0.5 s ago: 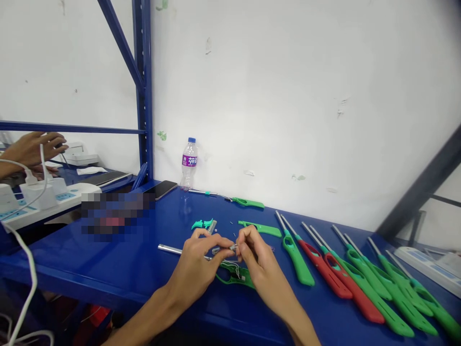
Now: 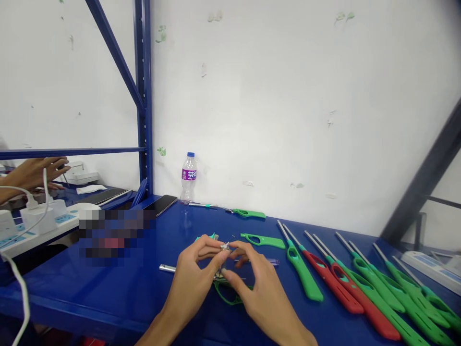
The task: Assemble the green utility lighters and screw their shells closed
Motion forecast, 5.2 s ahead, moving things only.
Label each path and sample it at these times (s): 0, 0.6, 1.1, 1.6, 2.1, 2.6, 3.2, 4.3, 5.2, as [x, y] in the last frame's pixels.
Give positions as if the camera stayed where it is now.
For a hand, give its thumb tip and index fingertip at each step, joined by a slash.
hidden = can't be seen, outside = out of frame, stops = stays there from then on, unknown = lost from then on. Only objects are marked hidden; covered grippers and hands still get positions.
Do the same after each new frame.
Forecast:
clear lighter fuel tank: [224, 254] [232, 261] [235, 264] [252, 250] [259, 271] hidden hidden [261, 269] [261, 269]
teal plastic trigger: [212, 236] [212, 236] [212, 236] [212, 236] [212, 236] [213, 234] [213, 232] [228, 294] [242, 291]
open green utility lighter with metal tube: [228, 290] [228, 290] [228, 290] [228, 290] [228, 290] [235, 290] [235, 289] [239, 289] [242, 294]
left hand: [230, 248]/[226, 251] [232, 252]/[226, 260] [235, 253]/[230, 263] [232, 254]/[234, 254] [204, 245]/[205, 245] [216, 234]/[212, 233] [216, 235]/[212, 230] [224, 286]/[219, 294] [231, 281]/[233, 290]
right hand: [226, 270]/[228, 248] [237, 270]/[225, 256] [243, 270]/[226, 254] [262, 253]/[247, 251] [263, 264]/[261, 271] [245, 288]/[249, 286] [243, 291]/[247, 296] [252, 294]/[250, 300] [255, 296]/[254, 302]

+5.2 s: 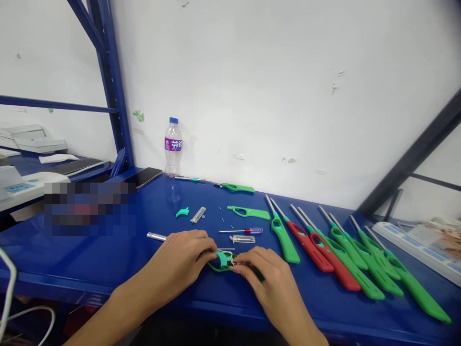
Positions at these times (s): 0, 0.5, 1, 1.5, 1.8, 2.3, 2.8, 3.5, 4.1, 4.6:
teal plastic trigger: [223, 259] [225, 254] [226, 254] [226, 254] [226, 256] [226, 257] [226, 258] [219, 255] [218, 258] [213, 261]
left hand: [212, 250]/[214, 258] [211, 245]/[221, 251] [207, 244]/[222, 250] [207, 246]/[222, 252] [218, 253]/[225, 256] [219, 257]/[228, 256] [218, 258]/[225, 260] [217, 257]/[222, 257] [215, 259]/[219, 262] [214, 261]/[219, 263]
right hand: [235, 263]/[234, 268] [236, 260]/[235, 264] [238, 259]/[235, 262] [237, 261]/[236, 264] [238, 261]/[235, 268] [237, 266]/[233, 272] [239, 267]/[229, 272] [236, 258]/[233, 268] [233, 268]/[228, 274] [249, 228]/[245, 230]

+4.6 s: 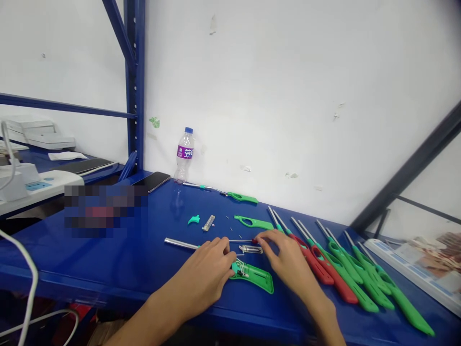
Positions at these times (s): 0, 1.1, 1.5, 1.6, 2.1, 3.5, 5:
left hand: [229, 269]/[232, 271] [210, 251]/[213, 257] [208, 250]/[211, 258] [205, 250]/[208, 259] [225, 254]/[228, 253] [214, 251]/[217, 261] [233, 249]/[241, 249]
right hand: [260, 238]/[255, 240] [242, 271]/[245, 260] [242, 268]/[244, 257] [248, 256]/[244, 252] [252, 248]/[247, 250] [241, 259]/[238, 255] [252, 239]/[256, 258]

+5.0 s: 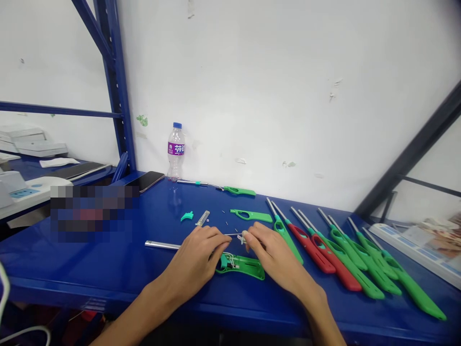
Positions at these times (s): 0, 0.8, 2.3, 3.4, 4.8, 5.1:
clear lighter fuel tank: [244, 239] [244, 238] [244, 244] [245, 243] [247, 242] [250, 248]
left hand: [226, 244]/[235, 244] [226, 242]/[235, 241] [224, 242]/[231, 245] [224, 241]/[230, 247] [220, 237]/[226, 234] [202, 244]/[207, 248]
right hand: [244, 232]/[249, 252] [237, 240]/[235, 243] [239, 245]/[231, 240] [239, 247]/[233, 240] [238, 245]/[234, 240] [242, 250]/[238, 250]

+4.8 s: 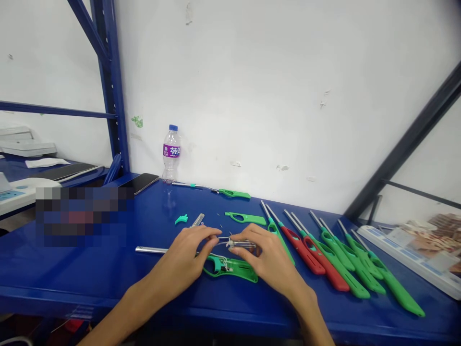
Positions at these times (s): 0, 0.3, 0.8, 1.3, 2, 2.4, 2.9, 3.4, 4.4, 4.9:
clear lighter fuel tank: [241, 244] [244, 250] [242, 261] [241, 262] [235, 264] hidden hidden hidden hidden [241, 266]
left hand: [214, 240]/[221, 237] [196, 248]/[201, 251] [196, 248]/[199, 258] [194, 252]/[200, 256] [198, 254]/[208, 260] [197, 255]/[208, 260] [197, 256]/[211, 263] [196, 257]/[211, 263] [196, 254]/[201, 271] [196, 256]/[203, 267]
right hand: [232, 248]/[229, 243] [236, 252]/[232, 253] [236, 266]/[233, 263] [236, 268]/[230, 264] [237, 263]/[228, 250] [224, 260]/[213, 264] [224, 259]/[217, 264] [223, 258]/[210, 263] [229, 258]/[219, 265] [236, 245]/[224, 244]

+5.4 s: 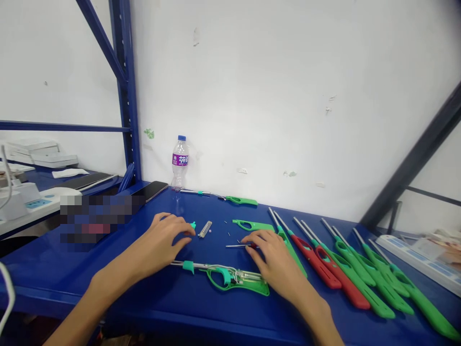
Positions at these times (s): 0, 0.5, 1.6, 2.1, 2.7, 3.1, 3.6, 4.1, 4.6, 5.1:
left hand: [192, 237]/[196, 238] [190, 223]/[192, 217] [189, 226]/[195, 222] [189, 227]/[194, 225] [183, 221]/[190, 222] [175, 217]/[180, 205] [171, 215]/[177, 208] [175, 217]/[180, 216] [181, 218]/[184, 217] [180, 219]/[187, 214]
right hand: [249, 244]/[242, 242] [244, 216]/[241, 216] [223, 220]/[228, 216] [221, 219]/[224, 219] [228, 213]/[228, 216] [247, 205]/[243, 203] [248, 220]/[246, 219] [245, 227]/[248, 218] [243, 228]/[247, 223] [240, 229]/[244, 222]

